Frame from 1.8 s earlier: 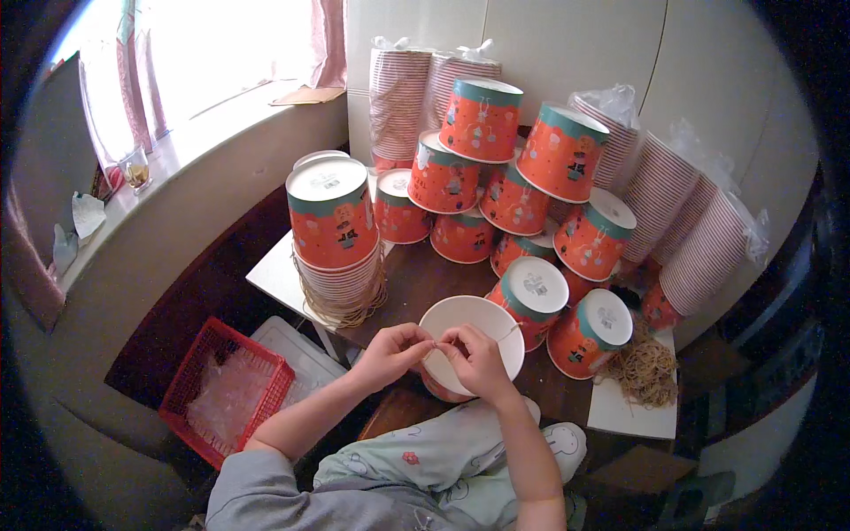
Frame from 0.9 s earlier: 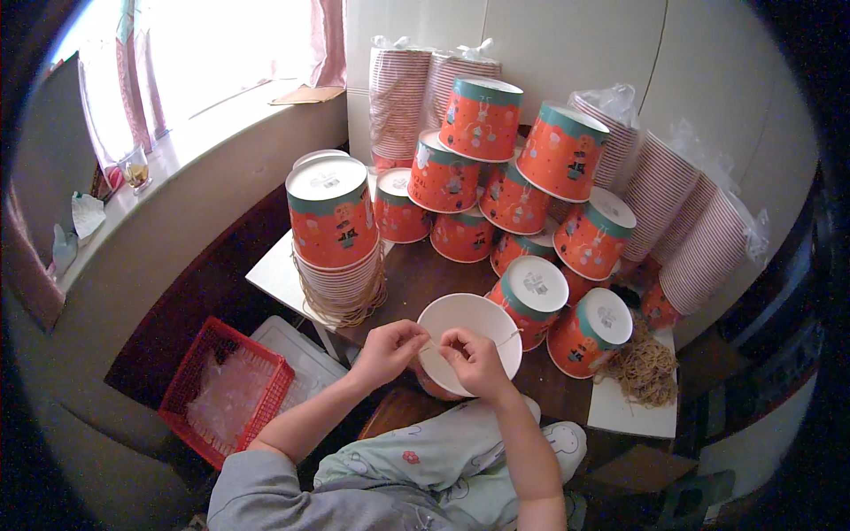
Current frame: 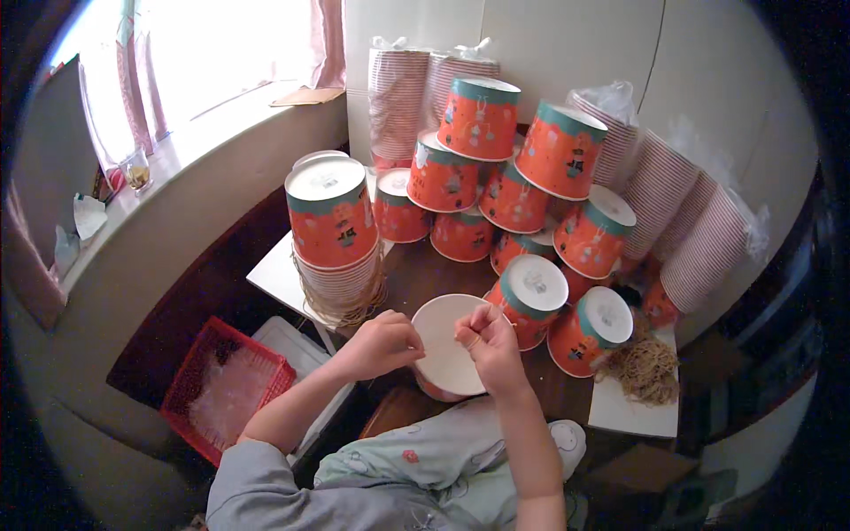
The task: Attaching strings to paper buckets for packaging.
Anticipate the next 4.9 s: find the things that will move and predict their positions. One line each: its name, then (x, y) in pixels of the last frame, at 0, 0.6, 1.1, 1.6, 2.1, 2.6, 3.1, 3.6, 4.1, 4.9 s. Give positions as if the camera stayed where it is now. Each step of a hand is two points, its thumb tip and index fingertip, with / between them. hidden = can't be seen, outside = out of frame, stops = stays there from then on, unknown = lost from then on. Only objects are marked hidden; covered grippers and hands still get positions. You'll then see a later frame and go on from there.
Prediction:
orange paper bucket with teal band: (458, 345) (462, 346) (468, 346) (471, 345) (420, 224) (328, 143) (328, 161) (331, 202) stops
piece of tan twine: (452, 339) (464, 341) (473, 335) (467, 354) (399, 366) (333, 276) (335, 270) (335, 306) hidden hidden
left hand: (422, 355)/(418, 348) (418, 364)/(415, 362) (419, 366)/(420, 362) (426, 334)/(419, 350) (350, 271)/(349, 278) (281, 185)/(275, 186) (284, 202)/(280, 201) (294, 199)/(281, 169) (340, 216)/(329, 191) (484, 272)/(485, 269)
right hand: (452, 330)/(467, 325) (488, 316)/(500, 315) (507, 309)/(517, 310) (475, 362)/(490, 350) (400, 422)/(407, 400) (348, 295)/(348, 284) (346, 289)/(347, 282) (348, 326)/(348, 318) (398, 360)/(395, 346) (599, 306)/(602, 294)

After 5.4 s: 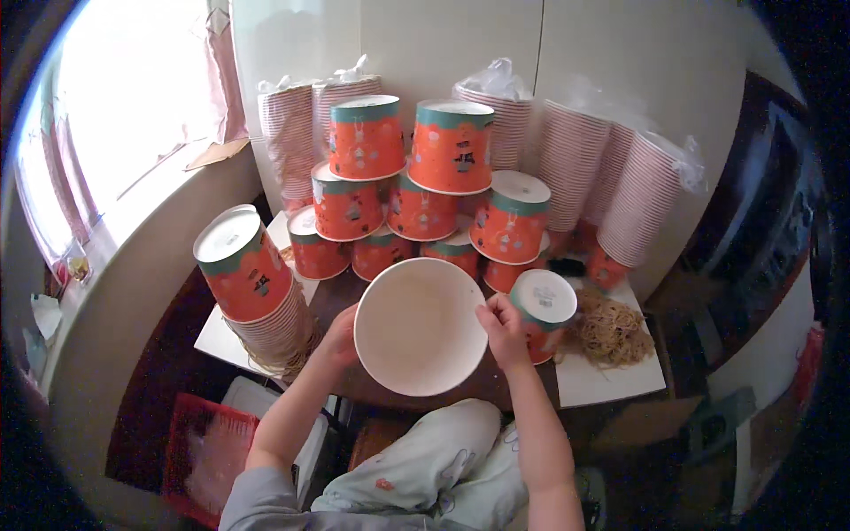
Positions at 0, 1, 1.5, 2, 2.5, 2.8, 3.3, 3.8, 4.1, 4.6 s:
orange paper bucket with teal band: (420, 327) (445, 347) (440, 352) (443, 352) (439, 350) (433, 348) (428, 352) (428, 350) (428, 352) (429, 344)
orange paper bucket with teal band: (541, 313) (532, 313) (494, 304) stops
piece of tan twine: hidden hidden hidden (556, 346) (590, 289) (597, 202) (509, 341) (489, 342) stops
left hand: (372, 302)/(387, 301) (404, 329)/(414, 315) (400, 330)/(411, 318) (403, 324)/(408, 312) (385, 334)/(389, 320) (389, 337)/(393, 323) (386, 344)/(392, 339) (382, 350)/(401, 364) (390, 363)/(393, 368) (391, 346)/(387, 340)
right hand: (481, 306)/(487, 314) (565, 310)/(566, 311) (529, 316)/(537, 304) (564, 355)/(560, 347) (593, 274)/(594, 273) (617, 180)/(615, 183) (425, 310)/(428, 306) (404, 341)/(403, 337) (404, 353)/(405, 345) (402, 338)/(403, 336)

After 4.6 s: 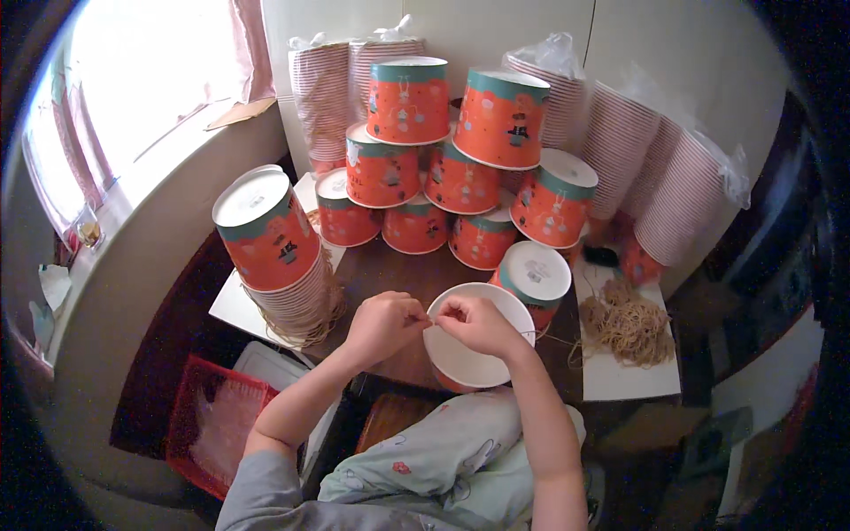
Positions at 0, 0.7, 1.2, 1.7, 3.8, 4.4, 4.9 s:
piece of tan twine: (529, 332) (522, 334) (519, 333) (515, 333) (485, 339) (493, 344) (489, 350)
left hand: (425, 325)/(420, 319) (416, 326)/(413, 318) (417, 339)/(416, 332) (411, 331)/(409, 327) (405, 313)/(404, 312) (409, 317)/(402, 315) (389, 318)/(384, 316)
right hand: (437, 318)/(438, 316) (437, 330)/(438, 325) (432, 332)/(433, 329) (428, 330)/(428, 327) (403, 344)/(407, 341) (406, 323)/(415, 307) (408, 322)/(414, 309)

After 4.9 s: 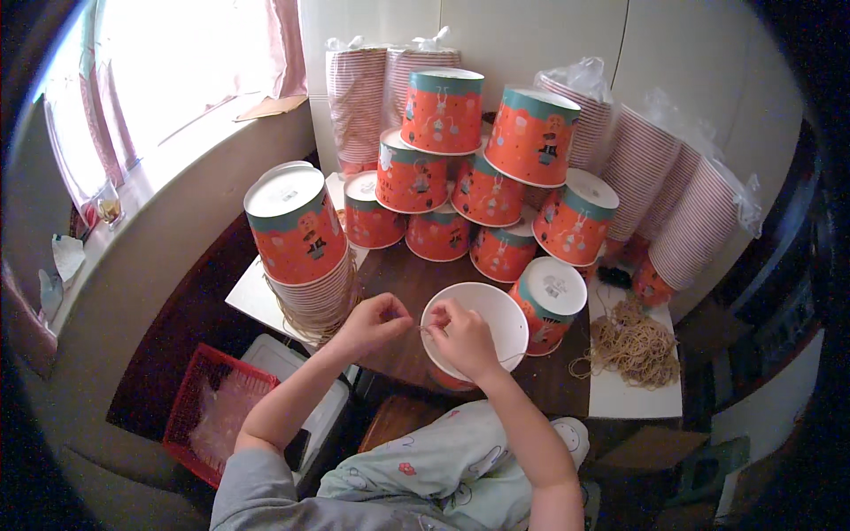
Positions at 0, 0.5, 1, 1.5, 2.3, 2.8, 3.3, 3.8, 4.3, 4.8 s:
piece of tan twine: (505, 358) (505, 357) (505, 357) (506, 356) (510, 357) (511, 356) (430, 329) (428, 331) (432, 326) (434, 324)
left hand: (410, 321)/(404, 319) (405, 332)/(406, 323) (417, 335)/(420, 323) (418, 330)/(417, 324) (418, 329)/(422, 330) (419, 332)/(428, 327) (419, 321)/(418, 320) (411, 319)/(411, 313) (426, 327)/(424, 326) (426, 323)/(425, 322)

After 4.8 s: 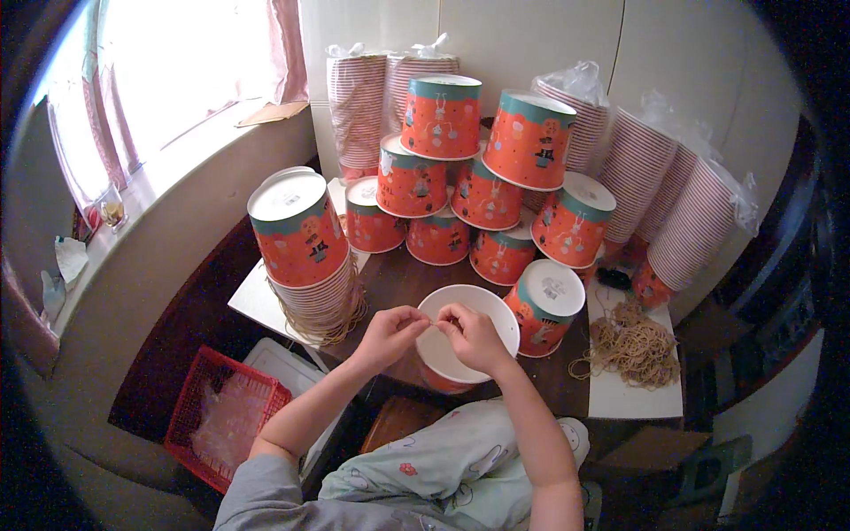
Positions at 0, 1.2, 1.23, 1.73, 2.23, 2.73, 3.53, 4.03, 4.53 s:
orange paper bucket with teal band: (467, 337) (467, 337) (467, 337) (456, 344) (458, 346) (460, 344) (466, 345) (461, 345) (489, 347)
piece of tan twine: (434, 325) (425, 337) (425, 337) (452, 357) (452, 362) (454, 356) (531, 337) (556, 372) (479, 288)
left hand: (426, 325)/(426, 324) (415, 344)/(413, 337) (415, 344)/(412, 337) (408, 346)/(406, 342) (410, 355)/(412, 342) (408, 354)/(409, 348) (412, 339)/(411, 336) (489, 311)/(493, 300) (443, 346)/(447, 320)
right hand: (441, 324)/(444, 321) (429, 332)/(434, 315) (427, 331)/(434, 314) (432, 307)/(450, 291) (426, 318)/(435, 302) (437, 309)/(451, 296) (594, 323)/(593, 325) (661, 349)/(631, 346) (482, 307)/(484, 304)

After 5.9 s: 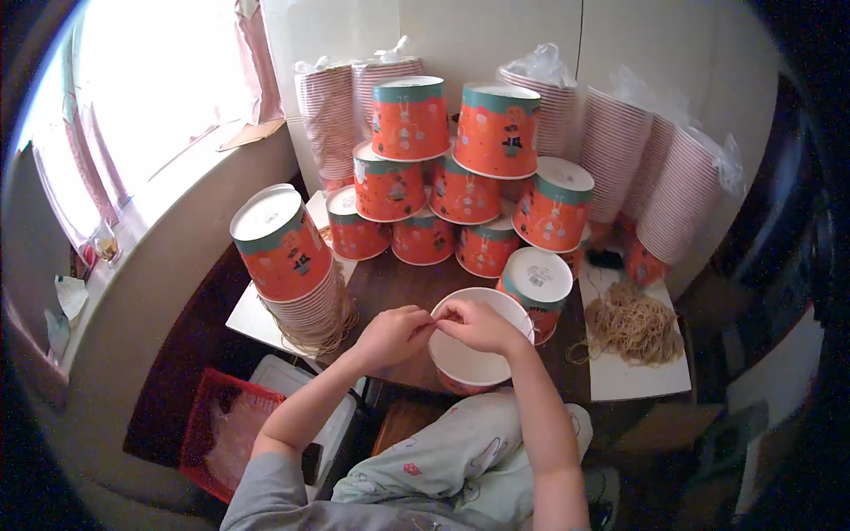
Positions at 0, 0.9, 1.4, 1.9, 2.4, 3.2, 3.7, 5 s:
piece of tan twine: (511, 304) (516, 327) (516, 327) (516, 327) (517, 326) (517, 326) (516, 325) (417, 321)
left hand: (429, 332)/(426, 326) (422, 342)/(426, 333) (423, 340)/(425, 331) (423, 340)/(424, 331) (423, 337)/(423, 328) (422, 333)/(425, 325) (424, 330)/(423, 324) (366, 285)/(370, 291)

